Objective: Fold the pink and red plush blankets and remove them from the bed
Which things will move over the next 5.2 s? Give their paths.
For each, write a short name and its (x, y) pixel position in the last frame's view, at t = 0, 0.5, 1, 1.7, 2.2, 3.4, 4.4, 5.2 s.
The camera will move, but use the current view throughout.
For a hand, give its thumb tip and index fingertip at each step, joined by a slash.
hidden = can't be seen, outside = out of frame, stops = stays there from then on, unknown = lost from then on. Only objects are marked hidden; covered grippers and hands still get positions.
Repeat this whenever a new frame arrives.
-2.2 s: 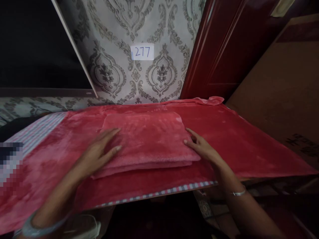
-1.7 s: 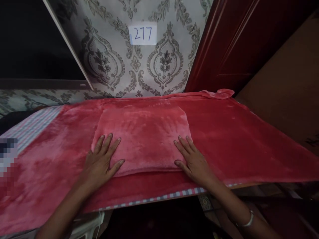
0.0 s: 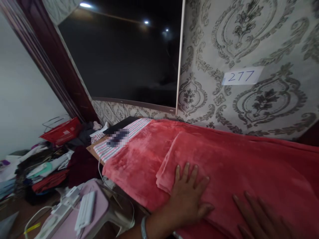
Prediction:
left hand: (212, 209)/(210, 178) outside/(224, 212) (210, 238)/(223, 209) (215, 173)/(214, 153) (213, 175)/(212, 158) (188, 168)/(186, 154) (208, 210)/(220, 193) (201, 207)/(219, 193)

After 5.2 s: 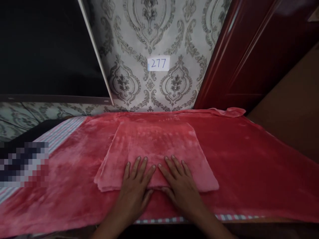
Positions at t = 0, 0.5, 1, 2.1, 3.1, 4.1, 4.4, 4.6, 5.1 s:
left hand: (146, 187)/(155, 167) (152, 149)/(152, 135) (154, 152)/(154, 141) (154, 133)/(151, 125) (154, 135)/(151, 127) (138, 133)/(135, 127) (138, 133)/(135, 126) (138, 133)/(135, 126) (148, 163)/(148, 146)
right hand: (163, 184)/(158, 165) (160, 147)/(160, 133) (158, 151)/(158, 140) (159, 132)/(159, 126) (158, 133)/(158, 127) (176, 133)/(176, 128) (176, 133)/(176, 128) (175, 132)/(175, 128) (170, 162)/(167, 147)

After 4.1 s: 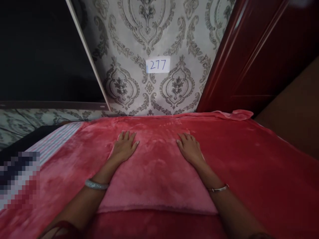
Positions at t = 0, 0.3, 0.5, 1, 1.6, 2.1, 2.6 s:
left hand: (137, 142)/(134, 134) (137, 141)/(134, 133) (137, 141)/(134, 133) (147, 178)/(147, 158) (149, 184)/(150, 164) (155, 208)/(160, 181) (154, 209)/(162, 187)
right hand: (178, 140)/(178, 135) (178, 141)/(178, 135) (178, 140)/(178, 134) (172, 177)/(169, 159) (171, 182)/(168, 164) (168, 199)/(163, 176) (168, 203)/(162, 183)

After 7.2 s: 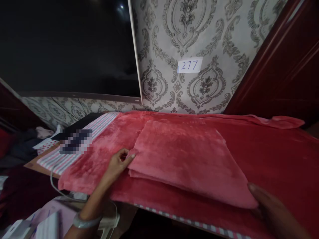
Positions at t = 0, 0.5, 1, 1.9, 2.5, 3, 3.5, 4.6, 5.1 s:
folded pink plush blanket: (183, 157) (183, 155) (182, 152) (181, 148) (176, 150) (178, 150) (184, 154) (178, 150) (177, 149)
left hand: (136, 154)/(131, 158) (132, 152)/(129, 152) (130, 152)/(130, 149) (141, 118)/(139, 109) (154, 142)/(156, 137) (141, 159)/(137, 160) (134, 163)/(131, 168) (142, 146)/(139, 152) (146, 145)/(140, 147)
right hand: (244, 185)/(240, 185) (246, 181)/(239, 184) (249, 184)/(243, 182) (246, 133)/(243, 128) (224, 150)/(218, 143) (239, 184)/(233, 186) (235, 191)/(229, 189) (229, 164)/(229, 169) (226, 157)/(225, 162)

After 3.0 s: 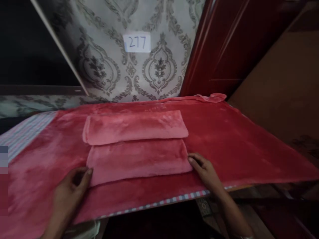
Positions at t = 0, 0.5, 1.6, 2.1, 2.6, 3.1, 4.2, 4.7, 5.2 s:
folded pink plush blanket: (138, 144) (145, 146) (138, 144) (138, 143) (141, 143) (140, 143) (141, 146) (137, 144) (136, 143)
left hand: (94, 169)/(90, 171) (82, 177)/(81, 184) (93, 152)/(93, 159) (99, 149)/(95, 153) (88, 150)/(88, 154) (86, 185)/(84, 182) (75, 186)/(74, 190) (87, 170)/(85, 174) unknown
right hand: (189, 158)/(187, 160) (189, 164)/(185, 163) (182, 144)/(184, 147) (181, 138)/(181, 142) (181, 137)/(179, 136) (190, 164)/(185, 164) (196, 167)/(195, 169) (188, 156)/(184, 157) (192, 154)/(190, 158)

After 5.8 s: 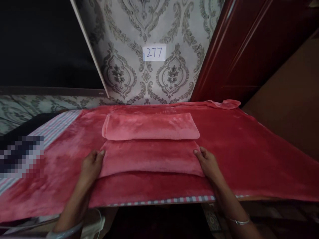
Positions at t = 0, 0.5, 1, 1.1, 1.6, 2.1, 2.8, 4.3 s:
left hand: (105, 150)/(102, 159) (107, 170)/(103, 155) unknown
right hand: (193, 149)/(193, 153) (193, 166)/(191, 159) (198, 164)/(196, 162) (201, 158)/(199, 156) (201, 154)/(198, 154) (202, 153)/(199, 152) (215, 156)/(207, 151) (207, 168)/(197, 154)

